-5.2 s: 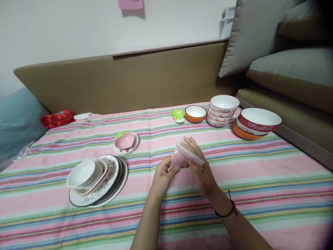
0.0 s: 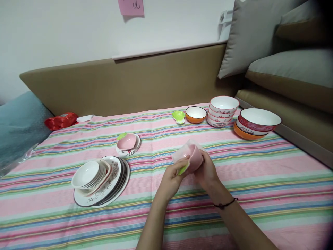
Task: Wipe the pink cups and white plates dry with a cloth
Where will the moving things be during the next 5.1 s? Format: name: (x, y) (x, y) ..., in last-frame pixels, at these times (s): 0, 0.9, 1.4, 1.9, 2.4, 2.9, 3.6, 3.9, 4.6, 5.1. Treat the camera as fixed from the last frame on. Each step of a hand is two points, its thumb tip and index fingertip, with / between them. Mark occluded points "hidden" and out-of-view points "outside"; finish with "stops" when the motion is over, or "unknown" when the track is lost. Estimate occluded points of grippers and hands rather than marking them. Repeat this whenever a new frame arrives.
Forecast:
pink radish-shaped bowl with green leaf handle: (193, 159) (192, 164) (187, 155) (183, 162) (192, 164) (188, 159) (185, 158) (168, 150) (177, 161) (176, 158)
pale pink folded cloth: (182, 153) (195, 149) (195, 150) (190, 153) (183, 155) (179, 152) (191, 153) (189, 169) (203, 184) (207, 182)
left hand: (194, 172)/(196, 164) (198, 176)/(199, 169) (191, 170)/(195, 162) (186, 165)/(188, 163) (198, 182)/(198, 165) (191, 172)/(193, 171) (186, 168)/(188, 166) (172, 160)/(174, 155) (174, 172)/(185, 171) (172, 170)/(182, 168)
right hand: (197, 149)/(190, 152) (197, 150)/(189, 149) (195, 150)/(186, 150) (190, 156)/(184, 146) (196, 152)/(189, 154) (196, 149)/(186, 151) (196, 150)/(188, 151) (198, 150)/(192, 152) (203, 170)/(197, 157) (210, 169)/(212, 170)

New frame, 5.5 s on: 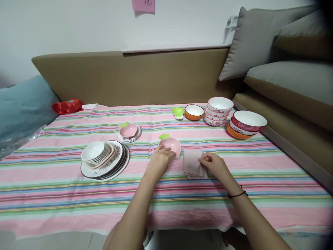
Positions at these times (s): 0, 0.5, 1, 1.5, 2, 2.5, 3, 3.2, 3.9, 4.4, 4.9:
pink radish-shaped bowl with green leaf handle: (171, 147) (170, 148) (170, 149) (170, 150) (170, 147) (175, 139) (172, 139) (170, 139) (174, 143) (168, 142) (159, 147)
left hand: (167, 155)/(175, 155) (167, 155)/(176, 156) (168, 156)/(175, 157) (172, 158)/(177, 159) (173, 158)/(178, 158) (181, 159)/(172, 139) (169, 147)/(168, 137) (164, 143)/(165, 139) (167, 143)/(170, 142) (157, 140)/(172, 139) (150, 138)/(162, 138)
right hand: (199, 160)/(202, 163) (202, 161)/(198, 155) (199, 157)/(196, 150) (184, 165)/(185, 151) (187, 153)/(186, 143) (183, 147)/(185, 140) (190, 141)/(186, 139) (187, 144)/(183, 144) (186, 146)/(184, 139) (171, 157)/(183, 136) (173, 150)/(170, 158)

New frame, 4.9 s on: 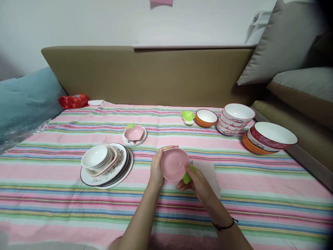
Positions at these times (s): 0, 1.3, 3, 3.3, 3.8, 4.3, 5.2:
pink radish-shaped bowl with green leaf handle: (174, 165) (175, 169) (213, 136) stops
pink radish-shaped bowl with green leaf handle: (134, 133) (134, 133) (134, 133) (134, 133) (131, 137) (169, 166) (170, 162)
left hand: (160, 147)/(173, 147) (151, 147)/(167, 146) (155, 156)/(158, 151) (155, 158)/(153, 155) (150, 159)/(151, 158) (157, 155)/(170, 152) (162, 152)/(168, 149)
right hand: (185, 163)/(180, 170) (183, 167)/(183, 176) (217, 130)/(218, 133) (162, 135)/(155, 131) (126, 146)/(123, 134) (159, 174)/(155, 151) (203, 170)/(199, 164)

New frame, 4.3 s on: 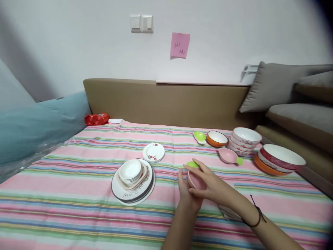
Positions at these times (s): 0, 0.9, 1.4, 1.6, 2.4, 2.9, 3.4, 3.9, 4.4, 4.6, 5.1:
pink radish-shaped bowl with green leaf handle: (196, 181) (194, 178) (205, 181) (205, 185) (207, 183) (208, 182) (199, 174) (219, 187) (219, 185) (208, 171) (205, 167)
pale pink folded cloth: (229, 209) (235, 195) (226, 190) (222, 198) (226, 195) (224, 203) (222, 187) (233, 204) (226, 195) (223, 192) (234, 171)
left hand: (185, 169)/(197, 167) (188, 167)/(192, 165) (197, 167)/(202, 168) (200, 168)/(205, 170) (204, 179)/(205, 170) (202, 172)/(203, 169) (197, 169)/(196, 169) (202, 164)/(208, 165) (212, 170)/(206, 173) (206, 167)/(198, 173) (207, 169)/(201, 167)
right hand: (192, 187)/(186, 165) (230, 186)/(224, 181) (221, 174)/(214, 175) (214, 181)/(209, 180) (219, 177)/(220, 184) (218, 176)/(227, 188) (223, 173)/(216, 174) (223, 182)/(220, 185) unknown

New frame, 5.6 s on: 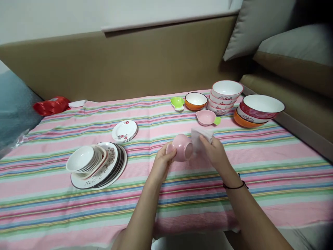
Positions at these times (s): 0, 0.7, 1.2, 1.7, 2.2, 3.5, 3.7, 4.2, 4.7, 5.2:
pink radish-shaped bowl with green leaf handle: (182, 148) (178, 146) (179, 148) (178, 151) (180, 158) (167, 155) (167, 150) (169, 149) (172, 152) (162, 141)
pale pink folded cloth: (200, 140) (191, 136) (191, 136) (186, 140) (184, 144) (172, 151) (174, 150) (174, 148) (178, 144) (167, 152)
left hand: (178, 147)/(179, 144) (169, 141)/(175, 140) (168, 140)/(177, 140) (161, 141)/(176, 139) (161, 142)/(182, 143) (149, 141)/(175, 138) (147, 141)/(174, 137) (146, 141)/(174, 137) (154, 141)/(177, 135) (140, 141)/(168, 131)
right hand: (200, 134)/(196, 133) (190, 135)/(183, 131) (191, 139)/(183, 130) (185, 144)/(178, 134) (184, 150)/(175, 142) (173, 166)/(161, 156) (174, 167)/(162, 156) (173, 160)/(163, 149) (171, 156)/(165, 138) (166, 167)/(156, 152)

